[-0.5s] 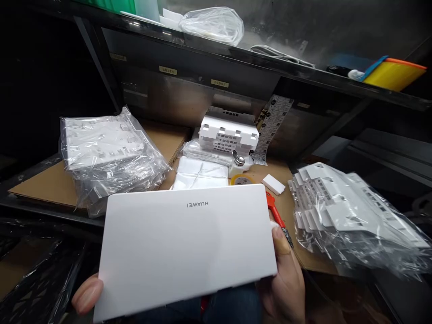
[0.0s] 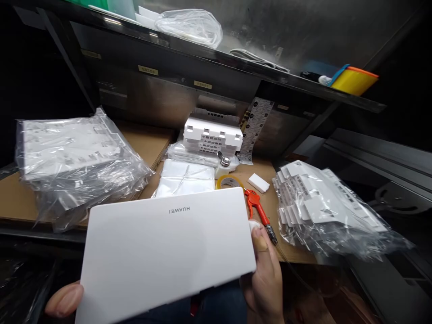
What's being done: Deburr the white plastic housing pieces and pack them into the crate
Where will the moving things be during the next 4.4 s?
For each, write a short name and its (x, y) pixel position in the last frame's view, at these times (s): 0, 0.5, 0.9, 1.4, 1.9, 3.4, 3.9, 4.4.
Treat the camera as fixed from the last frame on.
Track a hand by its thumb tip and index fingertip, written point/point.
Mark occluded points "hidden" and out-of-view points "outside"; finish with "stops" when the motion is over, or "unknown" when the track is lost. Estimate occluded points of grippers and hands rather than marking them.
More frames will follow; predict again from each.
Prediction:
white plastic Huawei housing: (169, 252) (167, 237) (184, 233) (181, 227) (189, 215) hidden hidden hidden
small white sponge block: (255, 227) (273, 229) (269, 229) (232, 231) (196, 263) (233, 220) (240, 206) (239, 199)
right hand: (256, 226)/(244, 223) (274, 225)/(270, 220) (275, 223)/(267, 218) (228, 233)/(226, 224) (191, 263)/(187, 252) (237, 227)/(233, 221) (246, 211)/(242, 205) (243, 202)/(239, 197)

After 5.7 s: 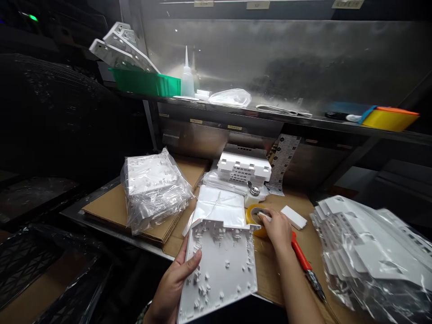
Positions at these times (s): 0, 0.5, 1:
white plastic Huawei housing: (219, 267) (255, 294) outside
clear plastic bag: (220, 206) (220, 206) (222, 225)
left hand: (204, 248)/(194, 229) (220, 253)/(226, 243) (219, 249)/(221, 245)
right hand: (262, 209)/(264, 211) (307, 291)/(304, 271) outside

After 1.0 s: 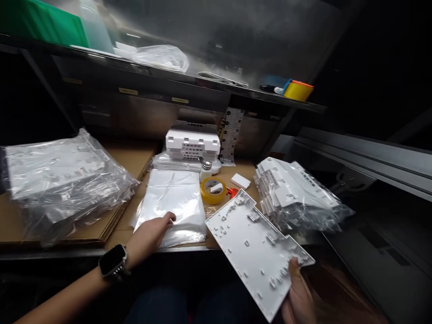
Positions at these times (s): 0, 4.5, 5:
white plastic Huawei housing: (258, 252) (61, 160) (61, 160)
white plastic Huawei housing: (193, 142) (152, 207) (155, 240)
clear plastic bag: (172, 203) (68, 166) (68, 166)
right hand: (289, 257)/(278, 249) (219, 180)/(215, 185) (248, 216)/(230, 204)

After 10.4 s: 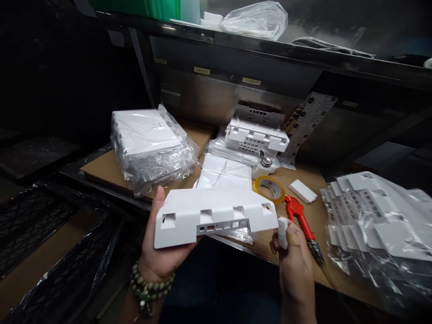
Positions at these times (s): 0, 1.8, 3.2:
white plastic Huawei housing: (215, 214) (229, 222) (226, 206)
small white sponge block: (283, 232) (332, 241) (266, 246)
left hand: (164, 191)/(189, 188) (215, 228)/(218, 227) (200, 191)/(209, 188)
right hand: (289, 225)/(278, 220) (337, 241)/(330, 232) (257, 247)/(256, 235)

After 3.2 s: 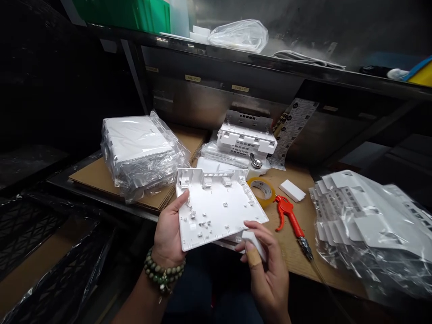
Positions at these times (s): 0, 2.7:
white plastic Huawei housing: (217, 207) (206, 232)
small white sponge block: (254, 244) (279, 197)
left hand: (192, 194)/(202, 191) (178, 210)/(175, 191)
right hand: (247, 245)/(245, 234) (277, 200)/(276, 194)

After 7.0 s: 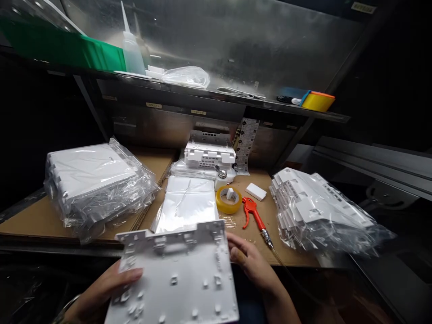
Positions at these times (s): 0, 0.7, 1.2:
white plastic Huawei housing: (175, 277) (230, 247) (227, 257)
right hand: (230, 246)/(219, 239) (262, 322)/outside outside

